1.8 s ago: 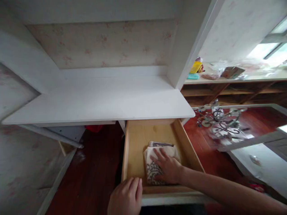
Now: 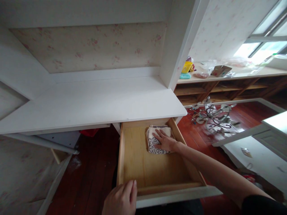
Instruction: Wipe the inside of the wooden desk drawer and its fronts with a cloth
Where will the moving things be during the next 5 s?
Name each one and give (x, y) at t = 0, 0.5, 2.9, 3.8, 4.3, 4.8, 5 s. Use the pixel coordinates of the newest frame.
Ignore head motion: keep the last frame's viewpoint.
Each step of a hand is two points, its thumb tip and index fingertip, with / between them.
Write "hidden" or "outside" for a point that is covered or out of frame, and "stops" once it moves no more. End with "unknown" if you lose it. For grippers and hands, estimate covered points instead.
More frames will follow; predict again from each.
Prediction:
cream patterned cloth: (159, 140) (165, 161) (165, 157) (138, 164) (136, 139) (158, 137) (159, 138)
right hand: (155, 147)/(153, 134) (163, 180)/(157, 154) (164, 177)/(156, 151) (130, 180)/(128, 157) (127, 151)/(126, 134) (152, 146)/(150, 131) (155, 147)/(153, 131)

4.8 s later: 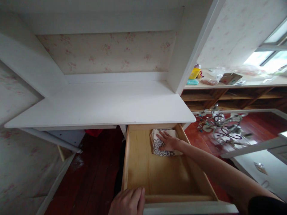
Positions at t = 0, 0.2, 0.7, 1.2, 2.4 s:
cream patterned cloth: (164, 142) (165, 143) (171, 169) (144, 166) (145, 142)
right hand: (159, 151)/(156, 135) (162, 152)/(160, 136) (168, 187)/(162, 161) (134, 184)/(129, 164) (145, 152)/(142, 140)

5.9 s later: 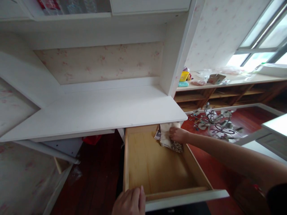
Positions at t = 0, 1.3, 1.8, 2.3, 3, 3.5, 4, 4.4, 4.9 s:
cream patterned cloth: (169, 137) (138, 179) (132, 168) (135, 152) (138, 138) (165, 134) (175, 170) (170, 171) (141, 171)
left hand: (140, 187)/(140, 197) (138, 190)/(139, 201) (138, 192)/(139, 203) (139, 192)/(140, 202) (139, 190)/(140, 201) (140, 190)/(141, 200) (142, 191)/(141, 200) (141, 191)/(141, 199) (140, 192)/(140, 205)
right hand: (172, 138)/(173, 140) (142, 187)/(141, 185) (127, 174)/(127, 170) unknown

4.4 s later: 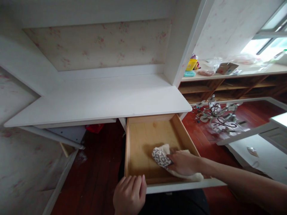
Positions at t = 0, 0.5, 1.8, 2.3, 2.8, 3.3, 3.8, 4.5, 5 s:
cream patterned cloth: (170, 160) (142, 159) (126, 167) (160, 176) (197, 159) (197, 161) (183, 130) (199, 150) (171, 152)
wooden drawer with white front: (160, 152) (160, 151) (160, 154) (162, 151) (161, 151) (161, 151) (162, 149) (161, 144) (159, 138)
left hand: (142, 177)/(142, 184) (141, 178)/(141, 189) (118, 194)/(124, 193) (139, 182)/(145, 184) (145, 169)/(147, 167) (147, 169)/(147, 166) (146, 169)/(147, 167) (145, 159)/(147, 159) (140, 175)/(144, 176)
right hand: (169, 165)/(171, 163) (140, 153)/(139, 156) (131, 191)/(126, 188) (174, 188)/(168, 187) (214, 158)/(200, 155) (213, 175)/(192, 157) (178, 134)/(171, 132) (219, 158)/(198, 143) (164, 163)/(158, 151)

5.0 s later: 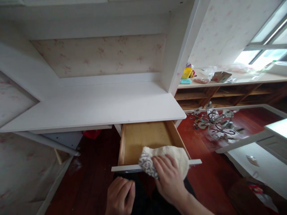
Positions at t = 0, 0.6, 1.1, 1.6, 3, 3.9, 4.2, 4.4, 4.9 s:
cream patterned cloth: (163, 160) (146, 161) (197, 149) (208, 148) (165, 126) (131, 133) (153, 134) (162, 131) (159, 125)
wooden drawer with white front: (152, 146) (153, 143) (151, 143) (150, 132) (144, 123) stops
left hand: (131, 185)/(135, 186) (132, 184)/(134, 180) (135, 171)/(136, 167) (134, 141)/(136, 143) (111, 111)/(109, 109) stops
right hand: (155, 172)/(150, 159) (141, 170)/(136, 161) (208, 155)/(206, 151) (218, 148)/(213, 145) (166, 123)/(165, 120) (133, 130)/(132, 127) (153, 132)/(152, 129) (162, 129)/(162, 126) (159, 123)/(158, 120)

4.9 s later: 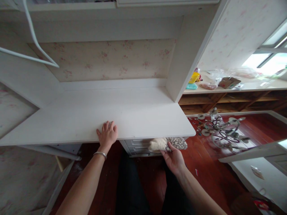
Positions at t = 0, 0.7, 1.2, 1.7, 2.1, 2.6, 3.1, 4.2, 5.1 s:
cream patterned cloth: (167, 145) (132, 149) (165, 148) (171, 144) (133, 146) hidden hidden (134, 149) (174, 144)
right hand: (167, 143)/(166, 138) (135, 146)/(133, 144) (165, 145)/(164, 142) (170, 142)/(169, 138) (135, 143)/(134, 141) unknown

